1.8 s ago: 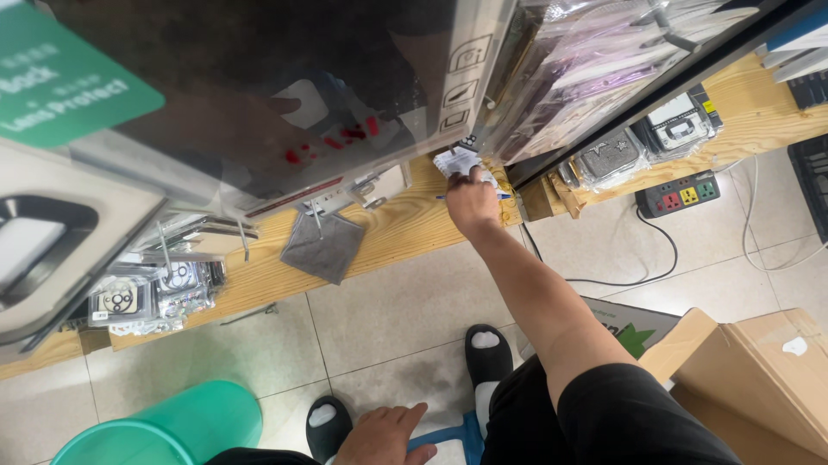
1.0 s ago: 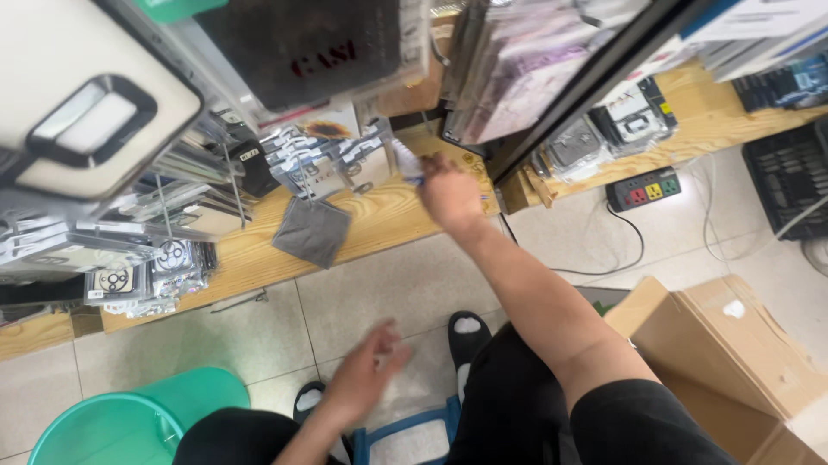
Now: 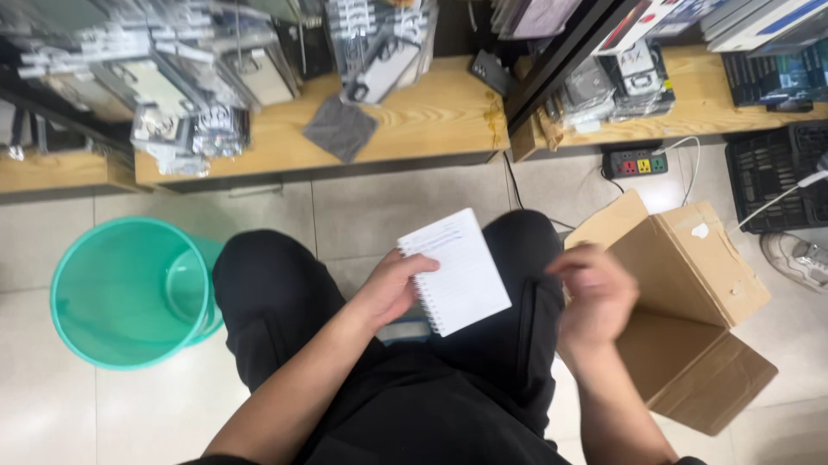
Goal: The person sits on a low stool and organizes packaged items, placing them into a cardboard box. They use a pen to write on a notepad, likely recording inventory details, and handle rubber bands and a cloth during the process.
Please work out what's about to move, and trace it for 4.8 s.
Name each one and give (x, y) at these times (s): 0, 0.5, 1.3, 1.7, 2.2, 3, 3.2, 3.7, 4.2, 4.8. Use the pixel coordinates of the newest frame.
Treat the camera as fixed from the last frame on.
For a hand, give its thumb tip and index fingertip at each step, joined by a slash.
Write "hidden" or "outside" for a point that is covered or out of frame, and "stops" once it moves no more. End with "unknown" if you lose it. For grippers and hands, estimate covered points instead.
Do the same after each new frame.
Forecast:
white spiral notepad: (455, 271) (504, 279) (517, 290) (523, 292) stops
blue ballpoint pen: (474, 245) (575, 250) (558, 285) (574, 277) (564, 297) (556, 298) (556, 295) (556, 296) (559, 296) (569, 294)
left hand: (446, 270)/(448, 246) (493, 277)/(489, 254) (518, 299)/(503, 300) (525, 298)/(505, 307) stops
right hand: (595, 279)/(553, 274) (645, 245)/(572, 242) (578, 270)/(521, 275) (550, 254)/(550, 260) (529, 268)/(535, 286) (519, 269)/(526, 292) (521, 267)/(528, 290) (522, 267)/(529, 290) (522, 267)/(529, 291) (539, 264)/(543, 283)

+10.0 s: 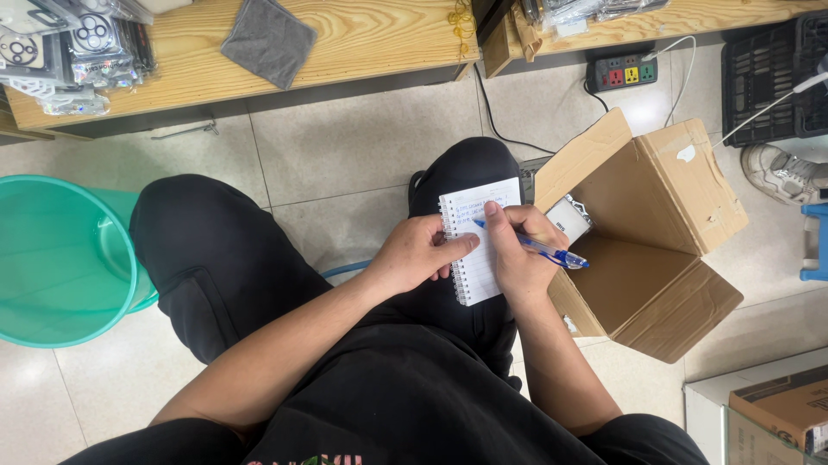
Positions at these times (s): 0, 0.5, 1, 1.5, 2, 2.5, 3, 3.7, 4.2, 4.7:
right hand: (490, 207)/(498, 233) (495, 207)/(501, 233) (495, 207)/(502, 233) (495, 206)/(502, 231) (504, 205)/(507, 232) stops

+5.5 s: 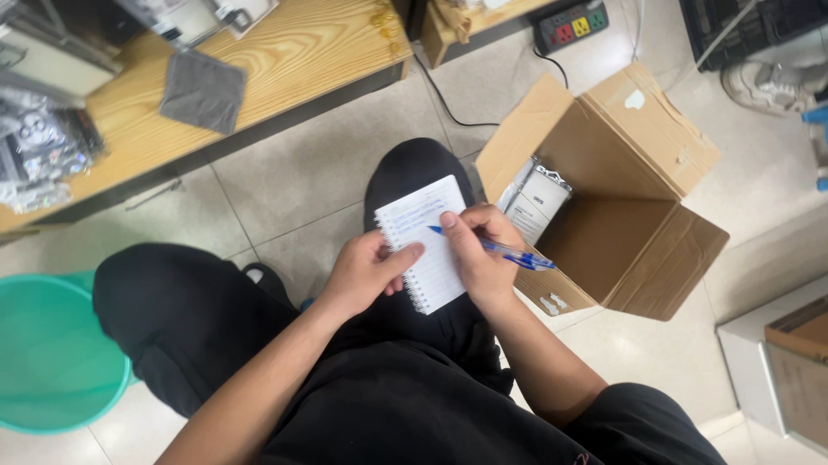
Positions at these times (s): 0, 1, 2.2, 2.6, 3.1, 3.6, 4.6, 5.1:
white spiral notepad: (430, 244) (438, 238) (434, 245) (437, 244) (437, 244) (436, 245) (457, 258) hidden
blue ballpoint pen: (493, 247) (505, 245) (558, 215) (576, 212) (573, 206) (573, 204) (727, 220) (534, 287)
bundle of packaged phone cases: (537, 207) (537, 207) (547, 212) (559, 200) (557, 193) (554, 192) (696, 178) (452, 288)
yellow rubber band: hidden hidden hidden hidden hidden hidden (689, 161) (455, 230)
left hand: (427, 254)/(415, 268) (419, 255)/(410, 271) (409, 261)/(409, 269) (412, 259)/(413, 263) (411, 258)/(409, 271) (411, 259)/(407, 273) (404, 245)/(380, 245) (408, 326)/(425, 247)
right hand: (447, 219)/(456, 235) (473, 224)/(461, 233) (538, 222)/(564, 220) (553, 217)/(573, 209) (546, 205)/(577, 197) (539, 207)/(564, 193) (649, 220)/(663, 175) (467, 316)/(471, 246)

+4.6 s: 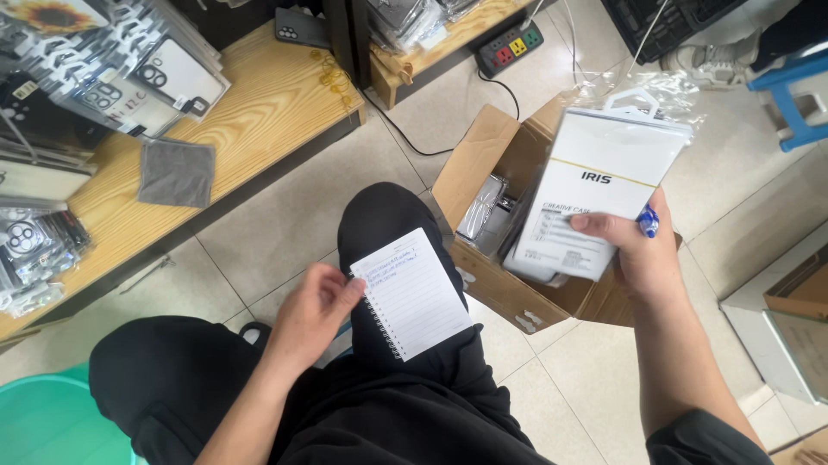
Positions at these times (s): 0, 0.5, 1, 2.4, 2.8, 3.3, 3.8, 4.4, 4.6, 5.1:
white spiral notepad: (410, 294) hidden hidden outside stops
blue ballpoint pen: (646, 221) (477, 313) (320, 378) (260, 233) (210, 231) (226, 308) (256, 283) (308, 341) (312, 319) (297, 312)
bundle of packaged phone cases: (599, 191) (391, 328) (296, 390) (332, 381) (315, 392) (356, 351) (358, 362) (133, 329) (146, 320) (184, 433)
yellow rubber band: (602, 173) (394, 272) (250, 369) hidden hidden hidden hidden hidden hidden hidden
left hand: (364, 288)/(347, 290) (351, 373)/(373, 291) (340, 391)/(323, 320) (334, 422)/(324, 331) (309, 419)/(344, 369) (336, 387)/(363, 338) (334, 351)/(363, 328) (90, 352)/(157, 272) (148, 341)/(195, 268) outside/(116, 355)
right hand: (578, 231)/(586, 187) (417, 351)/(421, 281) (307, 355)/(293, 386) (234, 259)/(213, 291) (153, 253)/(164, 246) (225, 381)/(190, 342) (237, 332)/(223, 294) (283, 430)/(279, 277) (233, 360)/(300, 226) (294, 410)/(226, 305)

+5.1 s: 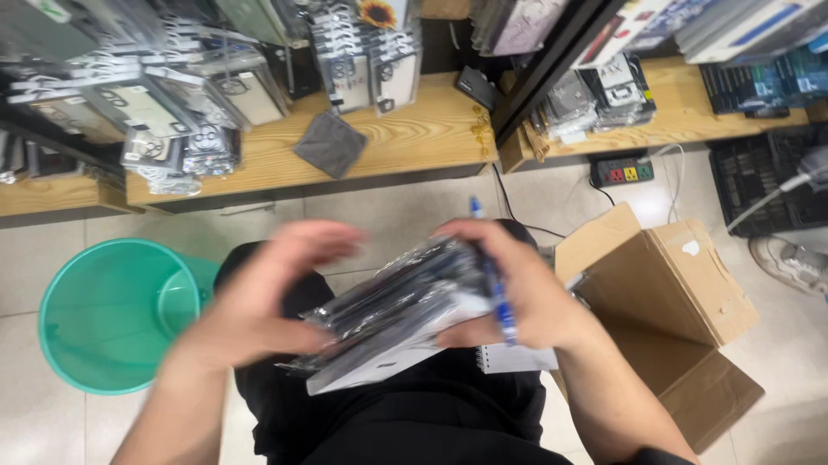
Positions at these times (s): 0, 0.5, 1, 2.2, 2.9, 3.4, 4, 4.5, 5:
blue ballpoint pen: (493, 273) (514, 245) (513, 233) (517, 375) (433, 396) (520, 410) (544, 293) (516, 355) (527, 291)
bundle of packaged phone cases: (401, 314) (405, 359) (380, 361) (415, 361) (446, 351) (446, 372) (450, 351) (434, 320) (414, 277)
left hand: (338, 347)/(349, 240) (392, 370)/(416, 318) (355, 374)/(420, 297) (410, 325)/(406, 281) (450, 346)/(440, 280) (409, 410)/(447, 339) (421, 372)/(428, 289) (356, 284)/(433, 275) (390, 294)/(387, 237)
right hand: (447, 349)/(442, 243) (567, 265)/(467, 225) (560, 223)/(485, 228) (477, 444)/(486, 392) (398, 456)/(422, 418) outside/(516, 460) (466, 378)/(512, 299) (459, 355)/(463, 363) (478, 331)/(501, 254)

